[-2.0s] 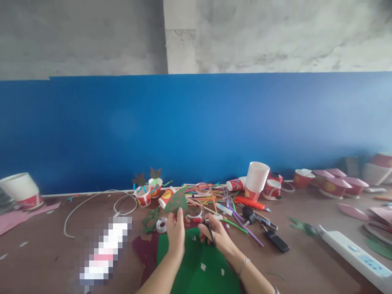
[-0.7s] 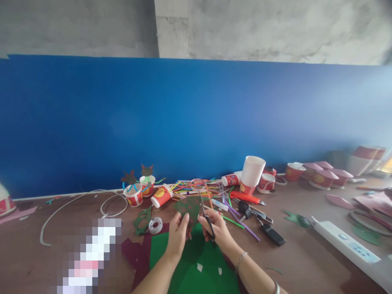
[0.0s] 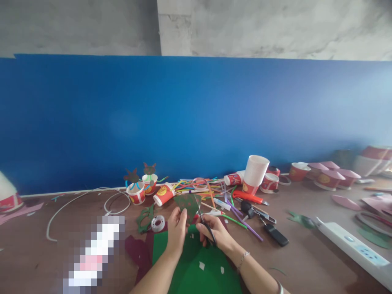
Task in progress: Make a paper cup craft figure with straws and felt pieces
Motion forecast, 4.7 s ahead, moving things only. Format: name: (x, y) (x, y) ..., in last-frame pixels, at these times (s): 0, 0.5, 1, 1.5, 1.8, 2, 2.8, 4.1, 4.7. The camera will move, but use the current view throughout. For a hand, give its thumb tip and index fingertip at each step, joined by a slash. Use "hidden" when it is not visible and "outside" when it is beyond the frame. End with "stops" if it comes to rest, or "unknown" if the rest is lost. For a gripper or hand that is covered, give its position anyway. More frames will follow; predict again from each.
dark green felt piece: (187, 204) (185, 205) (187, 207) (190, 208) (192, 208) (192, 208) (192, 216) (198, 251) (198, 251)
left hand: (187, 208)/(184, 218) (185, 208)/(183, 208) (189, 210)/(189, 216) (191, 211)/(189, 220) (191, 213)/(189, 222) (192, 213)/(190, 221) (175, 203)/(192, 208) (195, 216)/(194, 206) (188, 208)/(185, 210)
right hand: (195, 226)/(198, 229) (194, 228)/(198, 232) (194, 228)/(198, 230) (195, 227)/(199, 231) (195, 227)/(201, 230) (195, 227)/(201, 230) (200, 229)/(203, 231) (198, 220)/(202, 221) (198, 219)/(200, 217)

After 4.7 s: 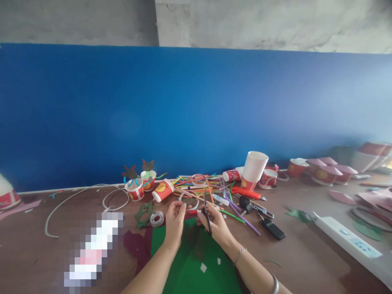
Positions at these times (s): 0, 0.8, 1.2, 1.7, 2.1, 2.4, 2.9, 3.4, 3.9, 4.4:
black-handled scissors: (206, 215) (198, 217) (197, 218) (197, 218) (196, 217) stops
left hand: (186, 204)/(184, 206) (190, 206)/(188, 212) (191, 207)/(189, 212) (190, 207)/(187, 212) (190, 207)/(188, 213) (192, 207)/(189, 214) (191, 207)/(186, 214) (187, 206)/(185, 213) (184, 204)/(184, 211) (181, 203)/(182, 210)
right hand: (196, 214)/(199, 212) (186, 218)/(190, 218) (186, 219)/(190, 220) (185, 219)/(189, 220) (186, 218)/(189, 219) (185, 218)/(188, 218) (186, 217)/(190, 219) (185, 217)/(190, 221) (184, 218)/(190, 222) (184, 219)/(190, 225)

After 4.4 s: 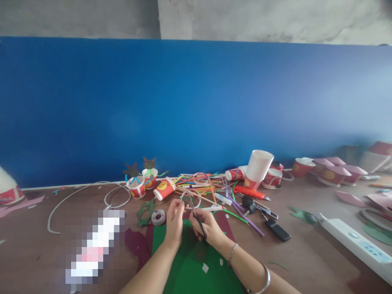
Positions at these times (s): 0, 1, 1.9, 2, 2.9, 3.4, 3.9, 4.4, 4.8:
left hand: (183, 201)/(184, 209) (179, 200)/(180, 206) (176, 199)/(176, 203) (176, 198)/(176, 202) (187, 205)/(186, 212) (186, 204)/(184, 214) (183, 203)/(181, 213) (189, 204)/(188, 211) (188, 204)/(188, 210)
right hand: (185, 218)/(192, 224) (184, 223)/(190, 226) (184, 226)/(189, 228) (184, 225)/(189, 228) (185, 222)/(191, 224) stops

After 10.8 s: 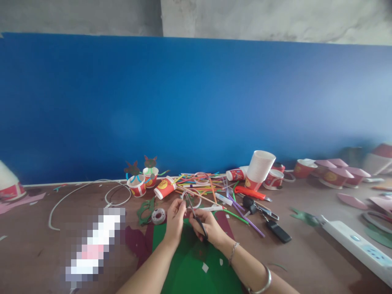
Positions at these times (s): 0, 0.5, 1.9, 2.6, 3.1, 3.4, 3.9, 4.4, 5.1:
black-handled scissors: (196, 216) (196, 217) (195, 218) (195, 218) (198, 217) (198, 224) (210, 200) (200, 217) (195, 218)
dark green felt piece: (200, 249) (200, 249) (200, 249) (200, 249) (200, 249) (200, 249) (191, 205) (179, 187) (188, 190)
small dark green felt cutout: (185, 198) (185, 198) (184, 198) (184, 198) (176, 204) (176, 204) hidden hidden hidden
left hand: (185, 202)/(185, 209) (185, 201)/(184, 210) (183, 200)/(182, 208) (183, 201)/(182, 209) (179, 204)/(178, 203) (177, 205)/(177, 203) (181, 201)/(183, 204) (178, 198)/(177, 207) (185, 202)/(183, 208)
right hand: (187, 223)/(191, 225) (188, 224)/(191, 225) (187, 225)/(191, 226) (188, 225)/(190, 226) (200, 222)/(194, 213) (203, 232)/(197, 217) (199, 204)/(203, 196) (187, 215)/(191, 217) (184, 219)/(187, 223)

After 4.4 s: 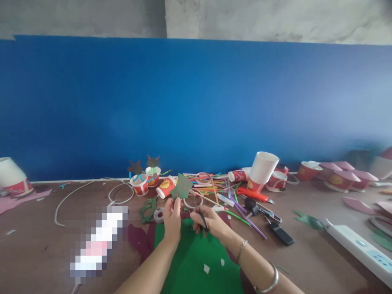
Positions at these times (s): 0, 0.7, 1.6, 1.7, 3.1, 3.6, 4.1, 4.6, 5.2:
dark green felt piece: (181, 187) (190, 190) (194, 195) (194, 195) (190, 200) stops
left hand: (180, 197)/(179, 206) (187, 201)/(185, 207) (188, 203)/(186, 207) (187, 203)/(184, 205) (191, 203)/(188, 210) stops

